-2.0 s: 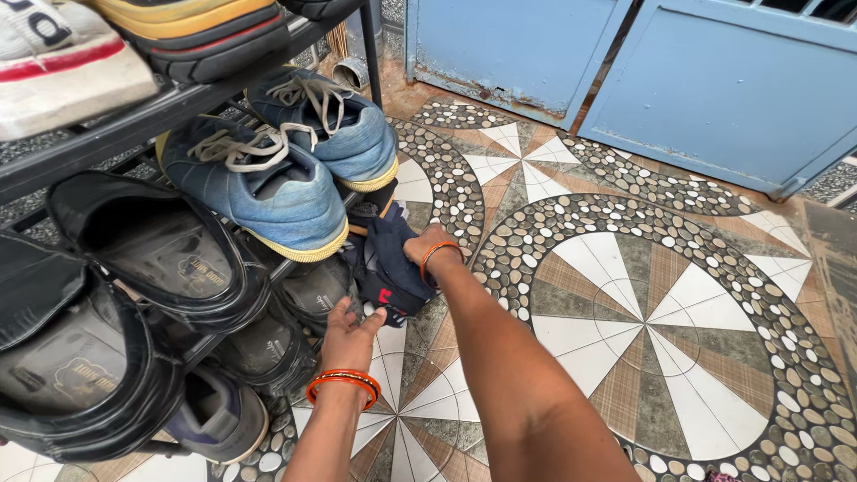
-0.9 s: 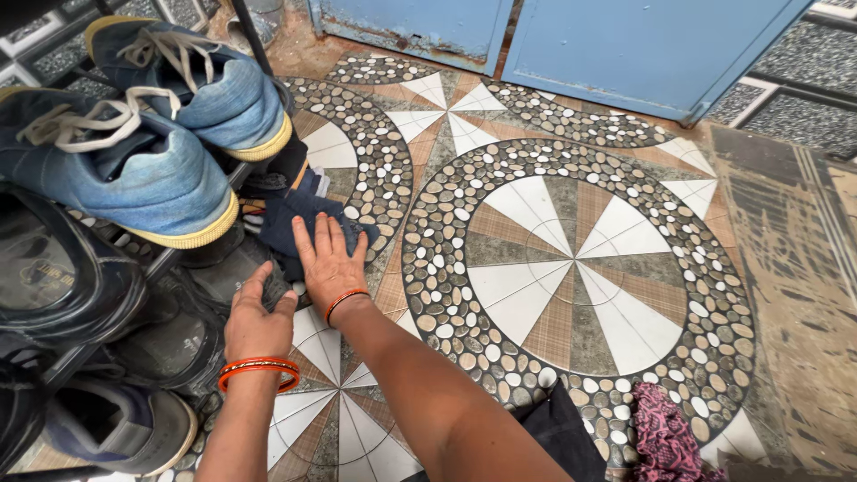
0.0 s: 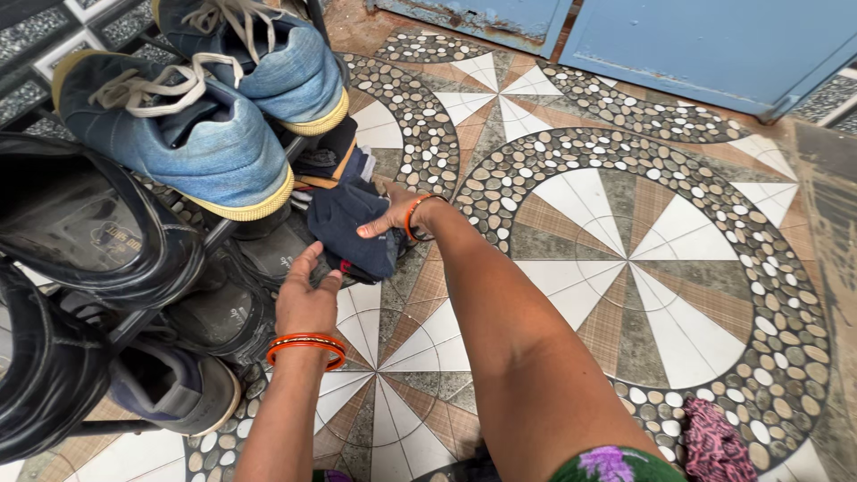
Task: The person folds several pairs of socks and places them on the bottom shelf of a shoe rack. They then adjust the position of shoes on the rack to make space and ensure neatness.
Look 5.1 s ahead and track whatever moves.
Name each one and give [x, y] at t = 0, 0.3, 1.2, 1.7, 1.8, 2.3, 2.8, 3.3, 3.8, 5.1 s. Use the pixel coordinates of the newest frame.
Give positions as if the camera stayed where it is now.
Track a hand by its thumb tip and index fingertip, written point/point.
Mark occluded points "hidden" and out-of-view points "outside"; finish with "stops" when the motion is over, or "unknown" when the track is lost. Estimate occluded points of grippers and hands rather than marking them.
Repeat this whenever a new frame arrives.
folded navy socks bundle: [351, 230] [352, 236] [353, 243] [365, 257] [366, 259] [369, 259] [390, 271] [418, 273] [324, 235] [296, 231]
dusty black sandal: [276, 252] [276, 252] [276, 252] [276, 252] [276, 252] [280, 244] [279, 252] [212, 299] [220, 298] [211, 307]
left hand: [338, 273]/[317, 246] [342, 276]/[320, 248] [344, 282]/[322, 255] [319, 279]/[306, 242] [318, 280]/[297, 253] [319, 291]/[298, 266] [337, 301]/[314, 275] [268, 338]/[242, 305] [250, 313]/[217, 280] [318, 312]/[294, 243]
right hand: [360, 237]/[387, 179] [359, 248]/[394, 207] [361, 257]/[396, 235] [369, 266]/[397, 254] [372, 266]/[407, 256] [370, 269]/[408, 258] [390, 284]/[417, 283] [422, 279]/[424, 282] [337, 233]/[341, 234] [317, 254]/[353, 215]

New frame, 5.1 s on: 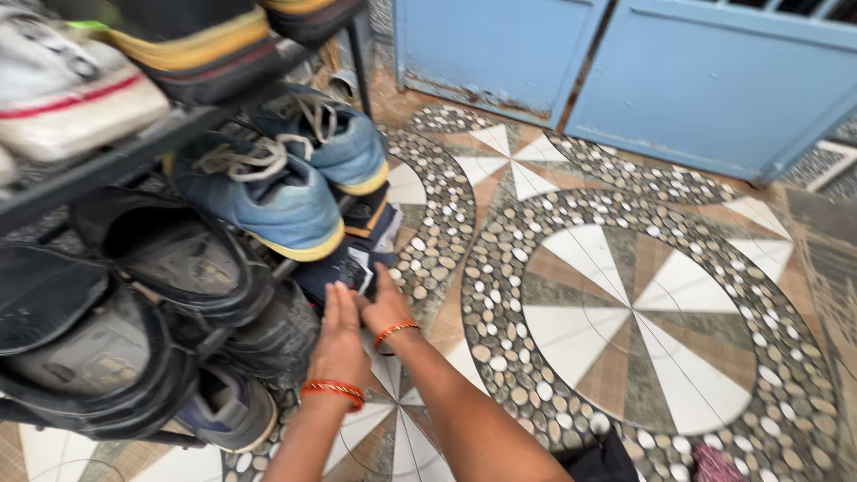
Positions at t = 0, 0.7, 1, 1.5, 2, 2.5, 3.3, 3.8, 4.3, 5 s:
folded navy socks bundle: [337, 273] [345, 275] [343, 279] [338, 313] stops
left hand: [352, 344]/[336, 283] [355, 356]/[339, 297] [354, 360]/[340, 299] [303, 379]/[277, 317] [307, 381]/[271, 318] [284, 397]/[247, 344] [285, 400]/[262, 350] [280, 394]/[244, 338] [81, 361]/[11, 273] [4, 273]/outside
right hand: [352, 294]/[383, 261] [343, 310]/[376, 281] [356, 323]/[378, 290] [331, 356]/[314, 298] [295, 395]/[290, 313] [292, 379]/[266, 331] [306, 397]/[277, 324] [302, 420]/[287, 330] [209, 356]/[129, 239] [170, 266]/[67, 136]

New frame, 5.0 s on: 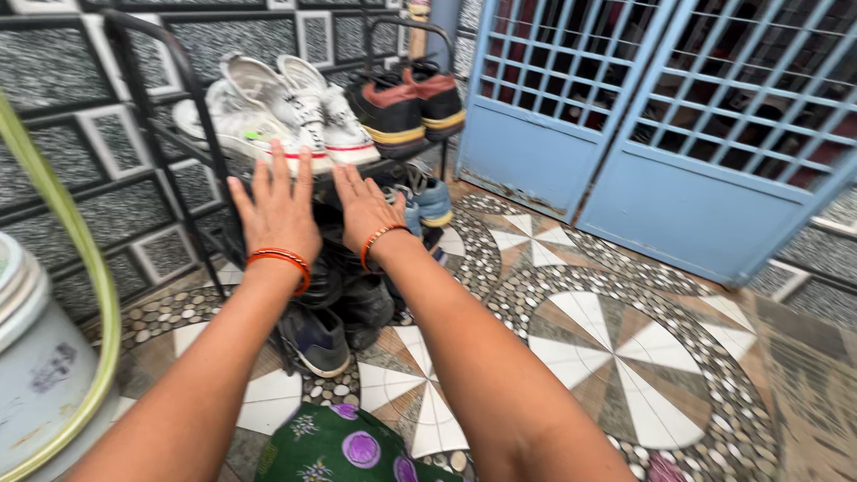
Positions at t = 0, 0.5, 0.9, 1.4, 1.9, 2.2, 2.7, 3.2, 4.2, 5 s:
left hand: [301, 211]/[302, 148] [298, 210]/[301, 148] [314, 229]/[301, 165] [333, 299]/[317, 240] [337, 297]/[321, 256] [330, 294]/[314, 264] [326, 278]/[317, 275] [337, 285]/[327, 280] [343, 302]/[331, 280] [366, 259]/[354, 248]
right hand: [355, 224]/[339, 164] [356, 225]/[343, 168] [354, 327]/[355, 270] [370, 343]/[367, 294] [355, 323]/[362, 262] [360, 328]/[366, 266] [361, 332]/[365, 280] [362, 307]/[364, 257] [370, 263]/[372, 255] [375, 250]/[380, 210]

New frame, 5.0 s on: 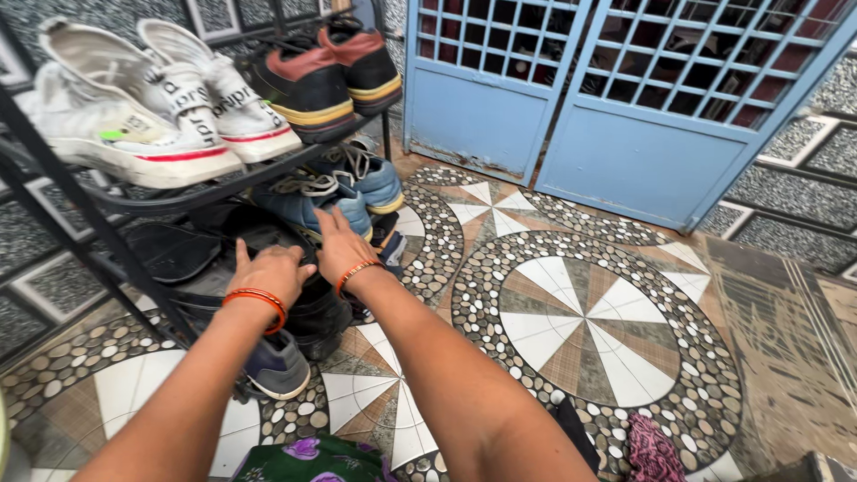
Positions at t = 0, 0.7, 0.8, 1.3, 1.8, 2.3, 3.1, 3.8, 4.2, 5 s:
navy and grey sneaker: [274, 363] [274, 363] [274, 363] [274, 363] [274, 363] [274, 363] [258, 360] [255, 370] [247, 368] [247, 367]
left hand: [311, 268]/[296, 256] [311, 263]/[297, 264] [311, 262]/[296, 265] [311, 260]/[292, 268] [315, 266]/[293, 275] [306, 274]/[298, 270] [302, 353]/[271, 398] [282, 345]/[253, 398] [272, 346]/[250, 393] [269, 347]/[253, 404]
right hand: [320, 256]/[320, 208] [330, 232]/[329, 218] [329, 228]/[326, 214] [344, 217]/[336, 213] [348, 240]/[328, 210] [357, 274]/[335, 245] [338, 337]/[320, 297] [331, 345]/[320, 311] [344, 353]/[322, 306] [349, 362]/[316, 307]

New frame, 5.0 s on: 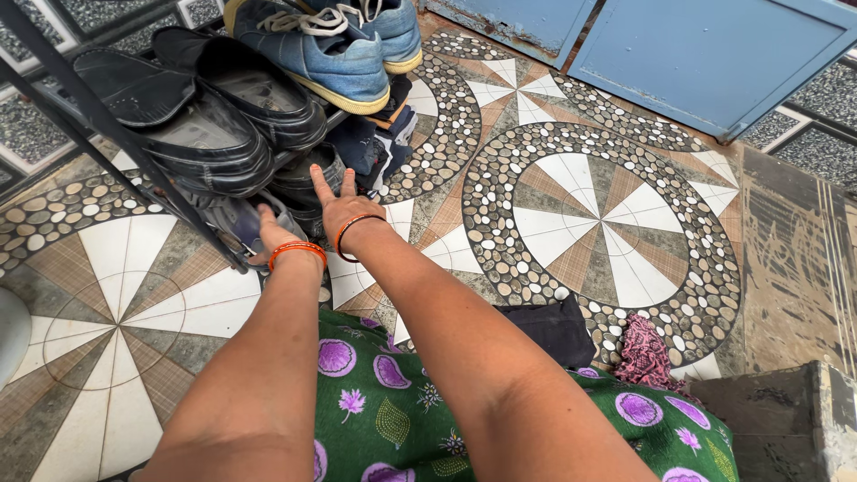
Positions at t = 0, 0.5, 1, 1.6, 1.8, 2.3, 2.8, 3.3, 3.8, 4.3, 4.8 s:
left hand: [264, 204]/[251, 262] [252, 201]/[246, 242] [278, 207]/[258, 257] [302, 215]/[299, 222] [303, 217]/[300, 226] [278, 215]/[286, 223] [275, 204]/[281, 235] [279, 206]/[261, 252] [253, 212]/[255, 246] [272, 218]/[266, 247] [270, 227]/[268, 240]
right hand: [353, 227]/[315, 162] [355, 219]/[325, 163] [335, 211]/[311, 165] [417, 257]/[430, 221] [411, 250]/[422, 214] [373, 290]/[375, 260] [327, 249]/[327, 211] [324, 205]/[311, 167] [336, 212]/[312, 167] [339, 220]/[311, 168] [343, 219]/[312, 167]

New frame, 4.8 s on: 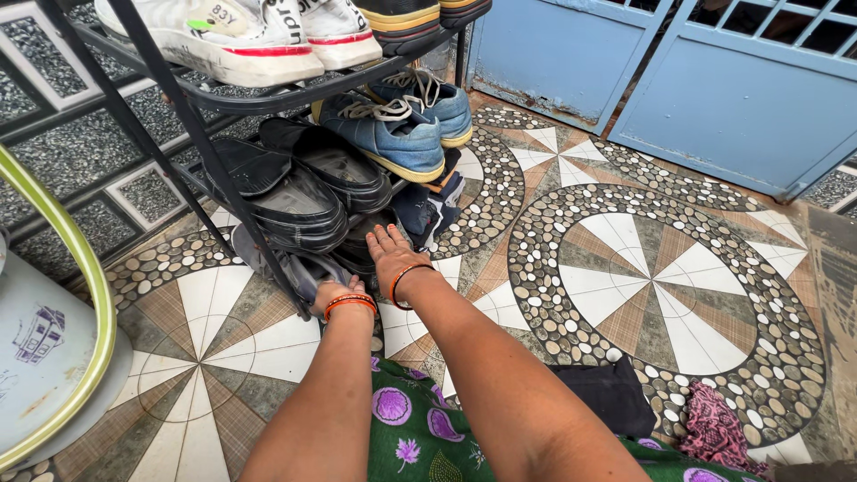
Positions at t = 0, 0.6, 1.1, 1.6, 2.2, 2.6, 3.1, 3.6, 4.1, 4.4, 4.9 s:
navy and grey sneaker: [297, 269] [299, 269] [307, 276] [301, 271] [305, 274] [302, 275] [308, 272] [307, 274] [317, 277] stops
left hand: [328, 284]/[325, 296] [330, 280]/[332, 290] [340, 267]/[344, 283] [326, 286]/[335, 289] [318, 299]/[330, 295] [320, 297]/[336, 294] [322, 292]/[334, 295] [332, 274]/[341, 288] [365, 272]/[357, 290] [381, 280]/[384, 281] [365, 284]/[380, 269]
right hand: [394, 278]/[370, 232] [388, 276]/[369, 233] [392, 259]/[384, 228] [367, 259]/[369, 234] [361, 268]/[357, 242] [353, 277]/[364, 237] [361, 278]/[348, 258] [388, 295]/[366, 237] [416, 276]/[422, 230] [393, 263]/[396, 208] [382, 263]/[369, 224]

